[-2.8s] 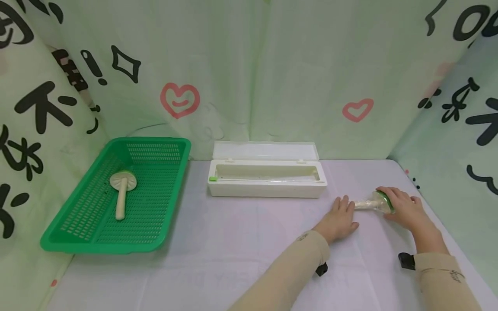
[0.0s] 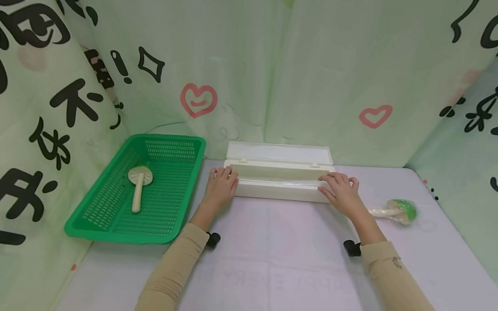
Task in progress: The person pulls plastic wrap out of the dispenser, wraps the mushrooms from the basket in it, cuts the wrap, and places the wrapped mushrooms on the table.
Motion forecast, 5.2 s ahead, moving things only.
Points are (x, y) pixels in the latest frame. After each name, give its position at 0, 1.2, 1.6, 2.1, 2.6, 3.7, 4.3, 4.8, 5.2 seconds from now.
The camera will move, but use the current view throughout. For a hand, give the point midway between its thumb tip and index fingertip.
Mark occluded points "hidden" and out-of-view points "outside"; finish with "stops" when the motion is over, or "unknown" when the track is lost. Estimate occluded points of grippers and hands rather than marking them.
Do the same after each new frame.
clear plastic wrap sheet: (280, 182) (280, 182) (281, 181) (282, 177) (282, 175) (283, 172) stops
left hand: (244, 177) (243, 174) (243, 169) (243, 163) (242, 157) (243, 151) stops
right hand: (324, 183) (328, 179) (331, 175) (334, 172) (336, 167) (339, 164) stops

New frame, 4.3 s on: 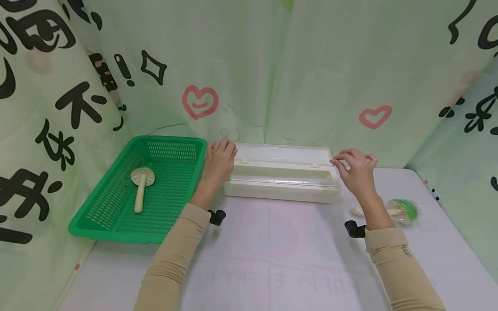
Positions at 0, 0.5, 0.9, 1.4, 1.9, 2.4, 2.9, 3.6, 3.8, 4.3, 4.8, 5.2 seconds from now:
clear plastic wrap sheet: (283, 171) (283, 170) (284, 170) (284, 168) (284, 166) (284, 166) (285, 164) (286, 163) stops
left hand: (243, 150) (243, 148) (245, 148) (245, 146) (244, 143) (245, 142) (245, 140) (245, 137) (243, 137) (242, 138) (241, 136) (241, 133)
right hand: (338, 161) (339, 160) (338, 161) (341, 157) (343, 153) (345, 152) (347, 151) (351, 150) (349, 151) (349, 151) (351, 149) (354, 147)

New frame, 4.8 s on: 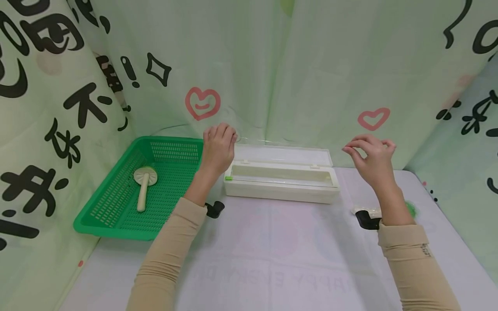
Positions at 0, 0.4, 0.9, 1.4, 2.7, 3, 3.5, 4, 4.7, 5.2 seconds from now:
clear plastic wrap sheet: (286, 162) (286, 160) (287, 158) (287, 155) (291, 146) (291, 145) (291, 144) (292, 141) (298, 158) (291, 206)
left hand: (242, 136) (243, 133) (242, 129) (241, 125) (242, 108) (241, 107) (242, 104) (243, 101) (250, 125) (239, 214)
right hand: (350, 150) (352, 148) (355, 143) (357, 137) (365, 122) (365, 121) (366, 118) (371, 112) (387, 133) (379, 225)

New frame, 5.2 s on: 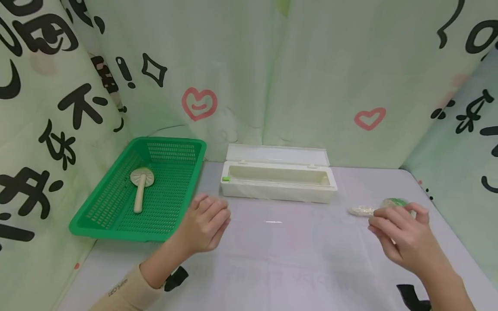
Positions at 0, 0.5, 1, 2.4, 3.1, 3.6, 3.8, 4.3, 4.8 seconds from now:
green-capped toy mushroom: (141, 186) (141, 186) (141, 186) (141, 186) (141, 186) (148, 176) (149, 176) (164, 153) (248, 161)
clear plastic wrap sheet: (288, 206) (282, 235) (281, 233) (274, 228) stops
left hand: (236, 214) (236, 265) (238, 273) (211, 208) (154, 156) (157, 172) (158, 171) (178, 149) (264, 165)
right hand: (375, 223) (348, 273) (339, 279) (336, 270) stops

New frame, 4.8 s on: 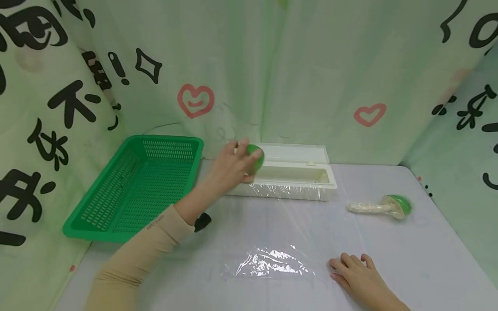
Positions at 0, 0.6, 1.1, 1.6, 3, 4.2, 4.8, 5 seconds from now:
green-capped toy mushroom: (247, 162) (307, 244) (300, 243) (298, 243) (291, 229) stops
clear plastic wrap sheet: (276, 235) (276, 235) (276, 235) (276, 235) (278, 232) (282, 218) (280, 215) (278, 213)
left hand: (263, 164) (328, 245) (319, 245) (317, 244) (252, 263) (243, 229) (246, 208) (248, 206)
right hand: (336, 270) (336, 270) (336, 270) (336, 270) (333, 272) (335, 237) (322, 211) (317, 209)

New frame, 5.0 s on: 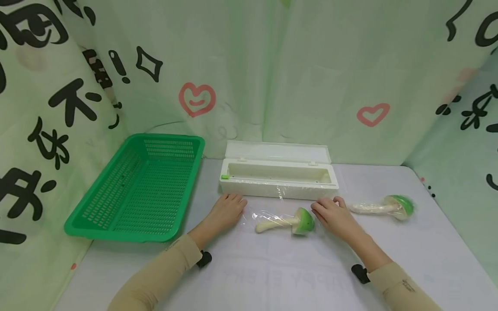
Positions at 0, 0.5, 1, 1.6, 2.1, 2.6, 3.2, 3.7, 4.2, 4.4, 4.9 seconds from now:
green-capped toy mushroom: (291, 223) (291, 223) (292, 219) (293, 217) (290, 213) (288, 210) (287, 205) (292, 185) (294, 161) (294, 153) (299, 143)
clear plastic wrap sheet: (279, 214) (278, 213) (278, 208) (277, 207) (276, 205) (276, 202) (279, 198) (284, 185) (285, 167) (285, 161) (287, 153)
left hand: (249, 206) (255, 205) (296, 220) (295, 215) (294, 211) (294, 211) (269, 202) (273, 181) (274, 160) (274, 153) (276, 143)
right hand: (318, 209) (314, 209) (314, 209) (316, 207) (308, 216) (305, 211) (308, 205) (315, 186) (318, 162) (320, 155) (324, 145)

